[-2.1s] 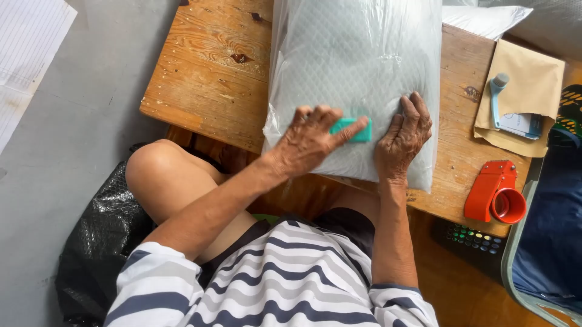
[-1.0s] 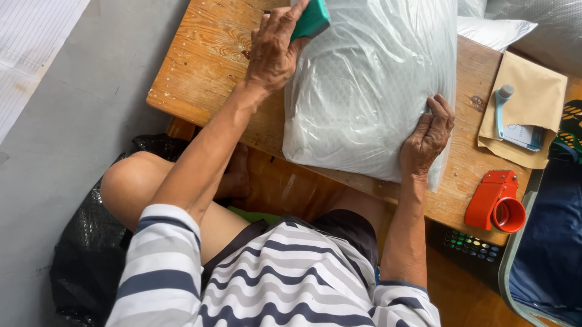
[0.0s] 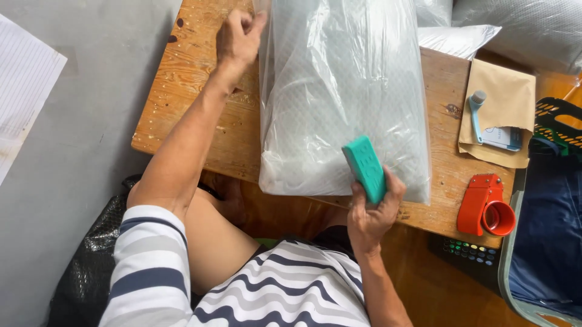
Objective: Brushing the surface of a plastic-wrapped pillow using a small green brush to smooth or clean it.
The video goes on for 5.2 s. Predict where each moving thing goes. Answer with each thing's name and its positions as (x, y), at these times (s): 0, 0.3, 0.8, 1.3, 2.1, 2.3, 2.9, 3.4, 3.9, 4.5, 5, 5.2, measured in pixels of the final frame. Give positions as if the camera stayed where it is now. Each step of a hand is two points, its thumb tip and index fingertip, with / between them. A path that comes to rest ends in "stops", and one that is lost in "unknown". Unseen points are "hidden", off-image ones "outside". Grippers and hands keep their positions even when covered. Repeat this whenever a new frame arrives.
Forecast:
plastic-wrapped white pillow: (341, 77) (343, 81) (315, 108) (320, 109) (324, 107) (317, 107) (320, 114) (320, 112) (319, 110) (310, 96) (307, 105) (306, 102)
small green brush: (366, 168) (375, 161) (475, 86) (350, 91) (347, 151) (443, 141) (443, 173) (370, 179) (331, 179) (387, 174) (446, 146) (402, 117)
left hand: (263, 15)/(254, 27) (277, 55)/(276, 57) (317, 204)/(314, 213) (309, 149)/(310, 68) (310, 123)/(312, 70) (313, 129)/(313, 71) (312, 133)/(311, 72) (311, 134)/(311, 71) (309, 150)/(312, 79) (259, 134)/(262, 68) (374, 130)/(389, 92) (375, 123)/(389, 98)
right hand: (358, 182)/(385, 169) (362, 170)/(384, 165) (462, 97)/(482, 95) (339, 108)/(364, 86) (342, 171)/(365, 146) (429, 150)/(460, 142) (419, 173)/(442, 175) (358, 186)/(377, 177) (326, 196)/(339, 170) (374, 188)/(392, 177) (435, 162)/(457, 137) (399, 136)/(415, 108)

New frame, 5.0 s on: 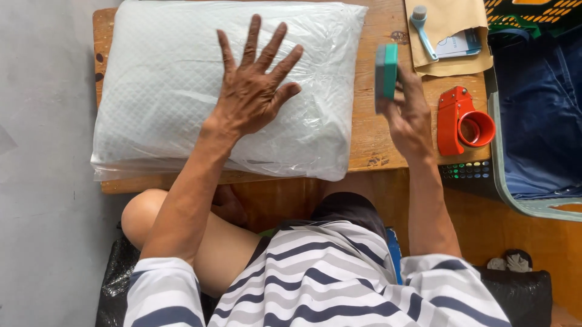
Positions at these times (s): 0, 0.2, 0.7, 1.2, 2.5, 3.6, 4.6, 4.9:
plastic-wrapped white pillow: (227, 91) (231, 88) (230, 90) (234, 88) stops
small green brush: (387, 76) (339, 63) (324, 175) (355, 179) (351, 87) (371, 16) (333, 140) (347, 168)
left hand: (302, 89)/(306, 44) (306, 81)/(311, 49) (311, 90)/(309, 58) (321, 177)/(341, 126) (319, 172)/(327, 122) (321, 171)/(327, 125) (313, 128)/(318, 68) (335, 134)/(336, 86)
right hand: (383, 97)/(394, 62) (344, 83)/(347, 48) (335, 179)/(327, 164) (359, 198)/(355, 169) (350, 114)/(352, 80) (368, 30)/(368, 7) (342, 154)/(333, 127) (350, 183)/(349, 153)

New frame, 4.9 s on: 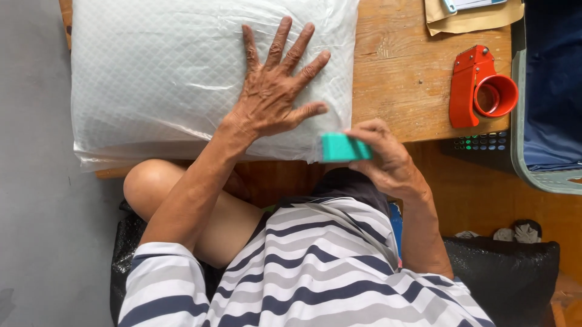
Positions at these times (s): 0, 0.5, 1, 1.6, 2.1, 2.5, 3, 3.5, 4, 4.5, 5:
plastic-wrapped white pillow: (213, 59) (220, 62) (232, 62) (240, 61) (240, 63) (236, 68) (228, 61) (216, 59) (216, 61) (218, 57) (220, 47)
small green brush: (345, 147) (334, 150) (326, 140) (332, 138) (332, 137) (330, 138) (322, 143) (332, 164) (334, 159) (324, 157) (332, 162)
left hand: (330, 111)/(332, 52) (334, 128)/(339, 96) (252, 122)/(181, 97) (69, 159)/(93, 143) (85, 136)/(95, 126) (105, 139)/(139, 128) (137, 139)/(141, 157) (330, 125)/(332, 75) (313, 153)/(330, 79) (312, 149)/(331, 79) (312, 150)/(341, 102)
right hand: (349, 164)/(346, 131) (335, 166)/(346, 138) (321, 151)/(331, 125) (331, 150)/(335, 128) (329, 149)/(336, 127) (324, 148)/(334, 126) (325, 148)/(331, 127) (342, 160)/(334, 148) (355, 151)/(332, 147) (340, 156)/(322, 151) (353, 167)/(335, 154)

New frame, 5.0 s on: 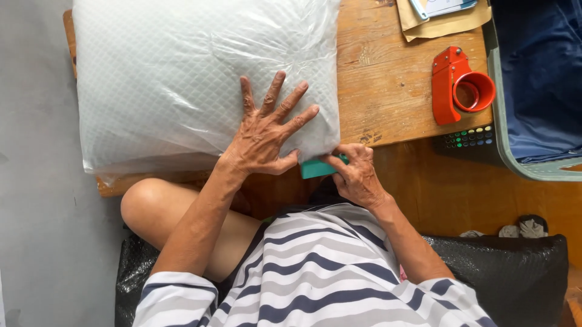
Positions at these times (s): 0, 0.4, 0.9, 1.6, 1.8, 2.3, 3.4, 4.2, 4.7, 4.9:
plastic-wrapped white pillow: (206, 65) (208, 74) (210, 76) (207, 74) (212, 80) (193, 98) (214, 70) (205, 68) (211, 59) (208, 63)
small green brush: (321, 166) (357, 92) (338, 38) (361, 118) (343, 129) (424, 47) (312, 6) (324, 51) (249, 209) (270, 137)
left hand: (299, 154)/(320, 107) (308, 157)/(320, 107) (308, 158)/(318, 108) (221, 93)/(153, 49) (56, 98)/(39, 122) outside/(15, 130) (143, 118)/(124, 122) (158, 112)/(189, 108) (164, 103)/(197, 95) (160, 111)/(194, 104)
right hand: (341, 170)/(322, 158) (353, 114)/(359, 87) (327, 63)/(335, 25) (355, 132)/(358, 117) (343, 138)/(341, 129) (434, 61)/(406, 39) (320, 26)/outside (322, 75)/(331, 42) (260, 206)/(245, 194) (278, 150)/(273, 124)

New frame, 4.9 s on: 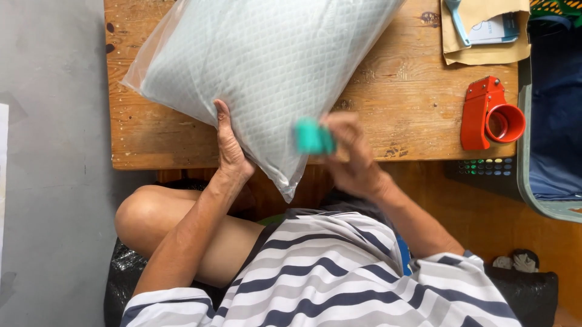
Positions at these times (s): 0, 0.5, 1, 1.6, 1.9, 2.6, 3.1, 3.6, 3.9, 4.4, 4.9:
plastic-wrapped white pillow: (268, 56) (271, 56) (263, 64) (253, 67) (249, 65) (252, 68) (254, 64) (264, 70) (282, 73) (274, 78) (269, 77)
small green brush: (315, 138) (261, 164) (327, 13) (280, 56) (259, 48) (268, 65) (217, 100) (321, 218) (309, 49) (228, 136) (237, 115)
left hand: (213, 96)/(238, 93) (211, 99)/(234, 98) (202, 116)/(235, 107) (193, 126)/(224, 114) (183, 134)/(213, 109) (204, 117)/(197, 110) (163, 152)/(197, 114) (174, 105)/(184, 99) (223, 133)/(217, 128) (183, 145)/(212, 120) (179, 138)/(205, 121)
right hand: (318, 153)/(323, 127) (274, 183)/(259, 155) (331, 30)/outside (291, 73)/(281, 33) (271, 61)/(260, 31) (286, 84)/(265, 46) (235, 115)/(208, 87) (341, 213)/(320, 211) (319, 71)/(312, 31) (238, 151)/(223, 121) (260, 128)/(229, 102)

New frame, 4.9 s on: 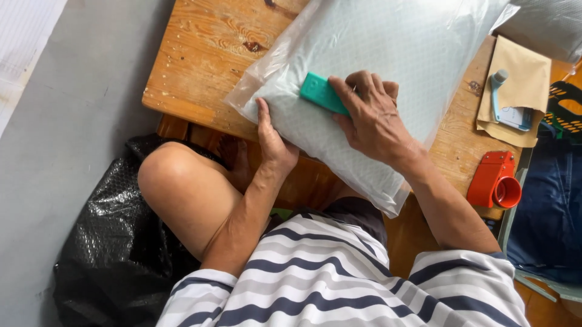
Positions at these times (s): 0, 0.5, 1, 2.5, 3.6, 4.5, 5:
plastic-wrapped white pillow: (377, 73) (373, 78) (385, 56) (397, 46) (399, 65) (413, 83) (402, 80)
small green brush: (324, 94) (364, 213) (428, 113) (315, 55) (349, 103) (453, 157) (379, 164)
left hand: (256, 94)/(277, 88) (254, 93)/(274, 85) (295, 107)/(306, 100) (285, 135)/(312, 119) (290, 132)/(325, 119) (338, 138)/(350, 128) (334, 140)/(341, 133)
right hand: (336, 115)/(328, 80) (382, 225)/(368, 206) (424, 128)/(442, 102) (335, 68)/(333, 58) (357, 128)/(358, 92) (432, 167)/(464, 162) (370, 171)/(396, 161)

